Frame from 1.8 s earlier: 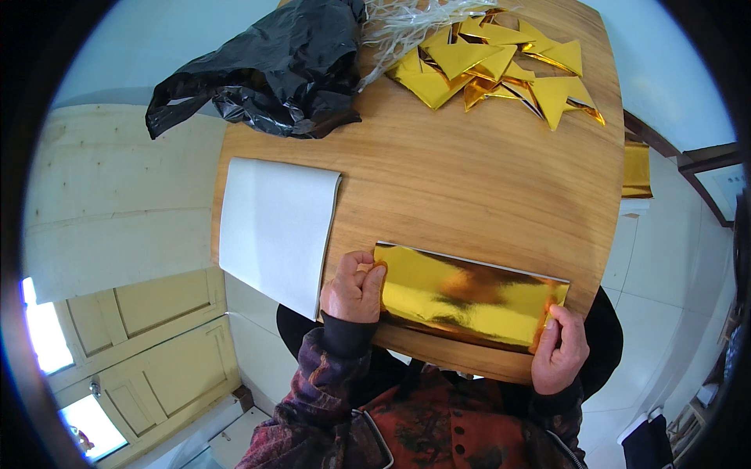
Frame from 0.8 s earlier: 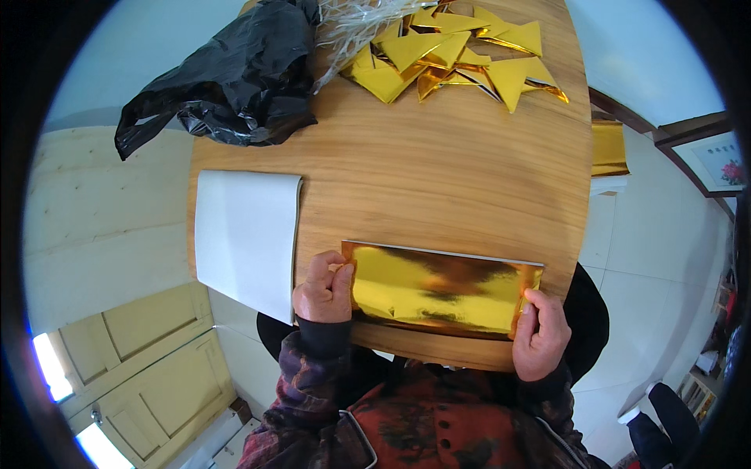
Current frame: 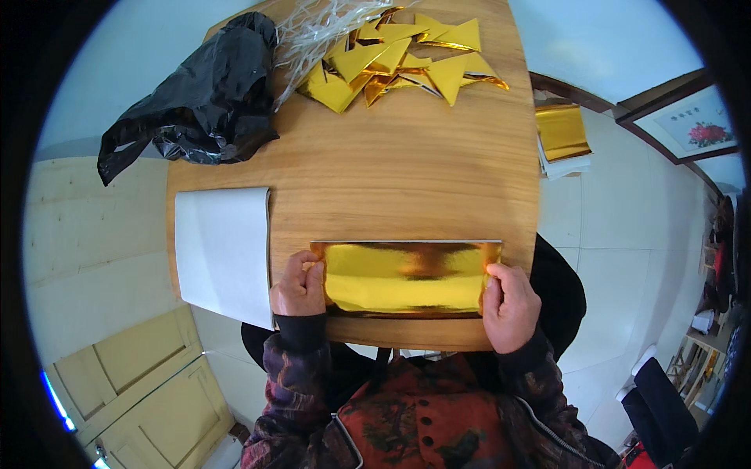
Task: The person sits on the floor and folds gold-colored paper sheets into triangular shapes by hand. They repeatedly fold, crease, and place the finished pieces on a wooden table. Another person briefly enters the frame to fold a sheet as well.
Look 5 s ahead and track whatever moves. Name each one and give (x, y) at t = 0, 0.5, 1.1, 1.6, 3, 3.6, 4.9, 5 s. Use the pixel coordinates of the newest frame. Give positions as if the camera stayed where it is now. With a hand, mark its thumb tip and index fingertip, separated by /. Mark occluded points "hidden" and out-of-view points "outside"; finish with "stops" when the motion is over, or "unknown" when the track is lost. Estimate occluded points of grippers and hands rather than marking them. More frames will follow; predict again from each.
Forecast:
gold foil paper sheet: (405, 278) (403, 270) (393, 257) (393, 256) (401, 263) (402, 270) (403, 257) (403, 254)
left hand: (315, 264)/(311, 258) (319, 252)/(313, 247) (325, 246)/(319, 240) (444, 323)/(428, 268) (418, 283)/(379, 240) (414, 302)/(401, 255) (407, 286)/(397, 245) (400, 276)/(396, 241)
right hand: (493, 279)/(494, 267) (485, 268)/(484, 246) (446, 260)/(418, 234) (450, 262)/(420, 235) (459, 276)/(425, 240) (447, 281)/(419, 246) (402, 308)/(390, 272) (359, 333)/(358, 289)

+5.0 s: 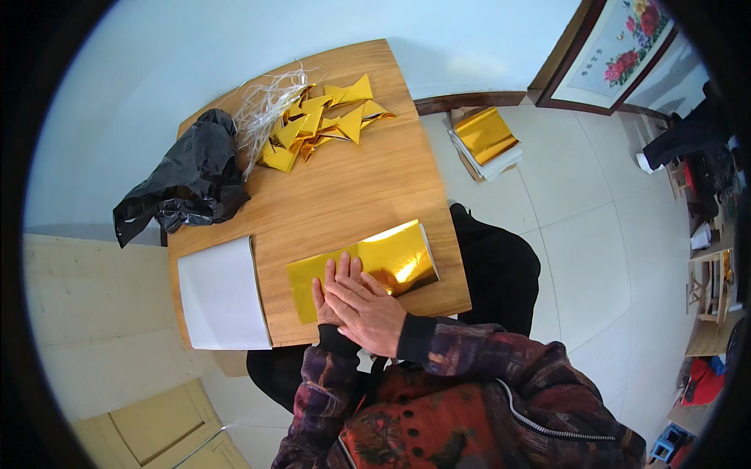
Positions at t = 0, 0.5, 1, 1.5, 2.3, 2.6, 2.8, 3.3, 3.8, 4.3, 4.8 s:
right hand: (339, 333)/(329, 296) (336, 296)/(345, 253) (358, 310)/(369, 263) (369, 327)/(364, 300) (399, 313)/(394, 308) stops

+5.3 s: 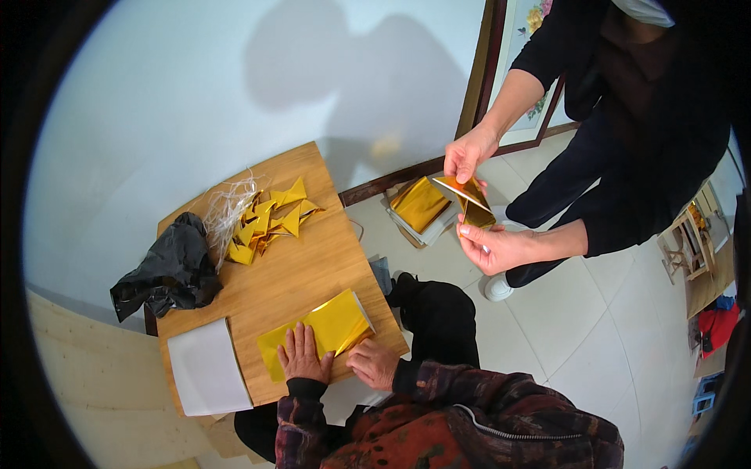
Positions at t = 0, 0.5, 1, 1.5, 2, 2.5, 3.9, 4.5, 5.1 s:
right hand: (353, 369)/(351, 364) (357, 366)/(355, 362) (396, 334)/(395, 329) (386, 345)/(384, 340) (383, 346)/(382, 343) (381, 346)/(381, 342) (364, 320)/(365, 300) (366, 330)/(366, 316) (356, 328)/(356, 315)

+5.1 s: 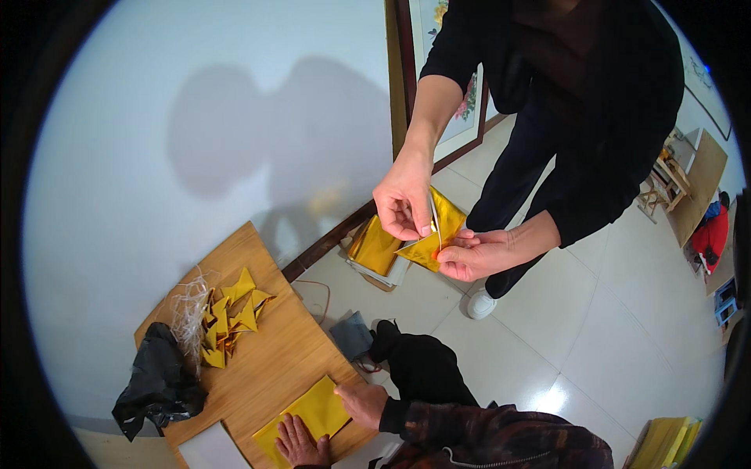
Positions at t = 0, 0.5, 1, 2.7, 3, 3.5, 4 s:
folded gold paper ingot: (255, 307) (255, 307) (255, 307) (255, 307) (262, 309) (269, 309) (270, 311)
right hand: (344, 402)/(339, 390) (379, 388)/(376, 382) (388, 387)/(386, 383) (301, 324)/(294, 314) (276, 311)/(265, 296) (283, 327)/(276, 299) (292, 311)/(281, 291)

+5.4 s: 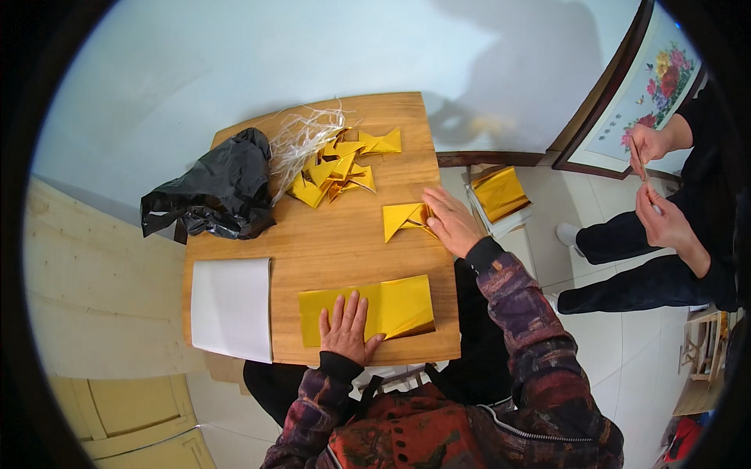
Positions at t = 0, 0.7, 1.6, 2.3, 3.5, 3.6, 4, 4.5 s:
right hand: (427, 224)/(425, 197) (409, 258)/(409, 207) (555, 258)/(569, 232) (573, 243)/(606, 209) (581, 240)/(601, 204) (583, 236)/(602, 199) (590, 229)/(606, 187) (589, 243)/(602, 200)

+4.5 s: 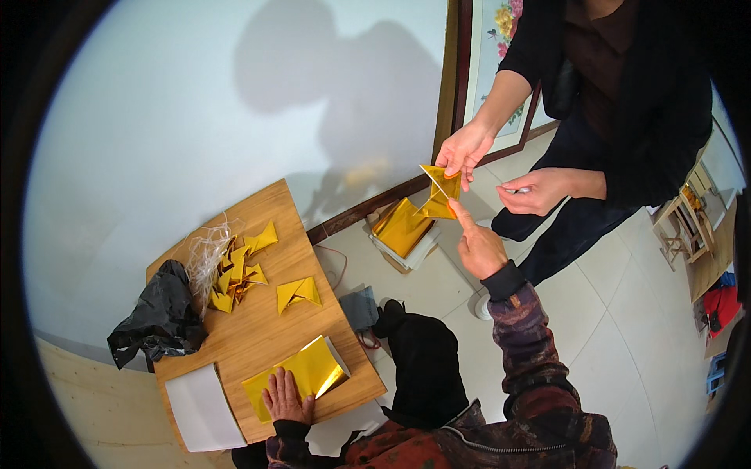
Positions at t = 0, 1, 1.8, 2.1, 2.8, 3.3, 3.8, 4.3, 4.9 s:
left hand: (313, 399)/(285, 374) (314, 398)/(286, 374) (314, 398)/(286, 374) (317, 395)/(289, 371) (322, 397)/(293, 374) (323, 402)/(290, 379) (322, 405)/(307, 382) (323, 404)/(308, 383) (327, 407)/(312, 388)
right hand: (465, 240)/(456, 196) (466, 246)/(450, 206) (453, 230)/(447, 192) (384, 317)/(375, 303) (340, 372)/(334, 344) (341, 373)/(337, 345) (347, 369)/(343, 363) (348, 369)/(340, 356) (353, 372)/(336, 348)

